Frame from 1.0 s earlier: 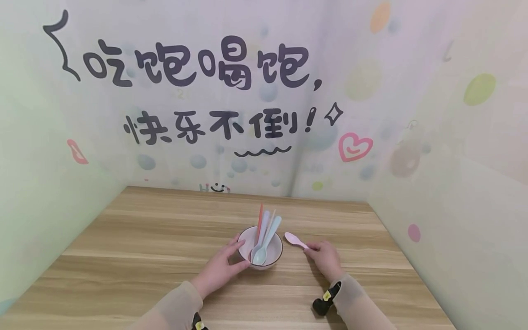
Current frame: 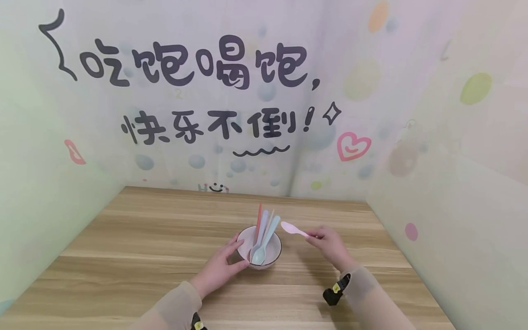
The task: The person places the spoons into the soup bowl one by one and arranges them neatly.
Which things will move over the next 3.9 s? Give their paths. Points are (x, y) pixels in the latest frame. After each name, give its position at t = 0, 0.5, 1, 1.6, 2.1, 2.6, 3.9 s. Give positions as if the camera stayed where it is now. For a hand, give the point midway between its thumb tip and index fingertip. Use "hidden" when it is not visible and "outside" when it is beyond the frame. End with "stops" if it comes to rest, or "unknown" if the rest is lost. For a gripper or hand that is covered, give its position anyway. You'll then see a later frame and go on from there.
pink plastic spoon: (297, 231) (285, 239) (275, 244) (268, 248) (266, 251) (265, 250) (265, 247)
right hand: (303, 237) (293, 240) (283, 242) (274, 245) (273, 246) (271, 246) (270, 243)

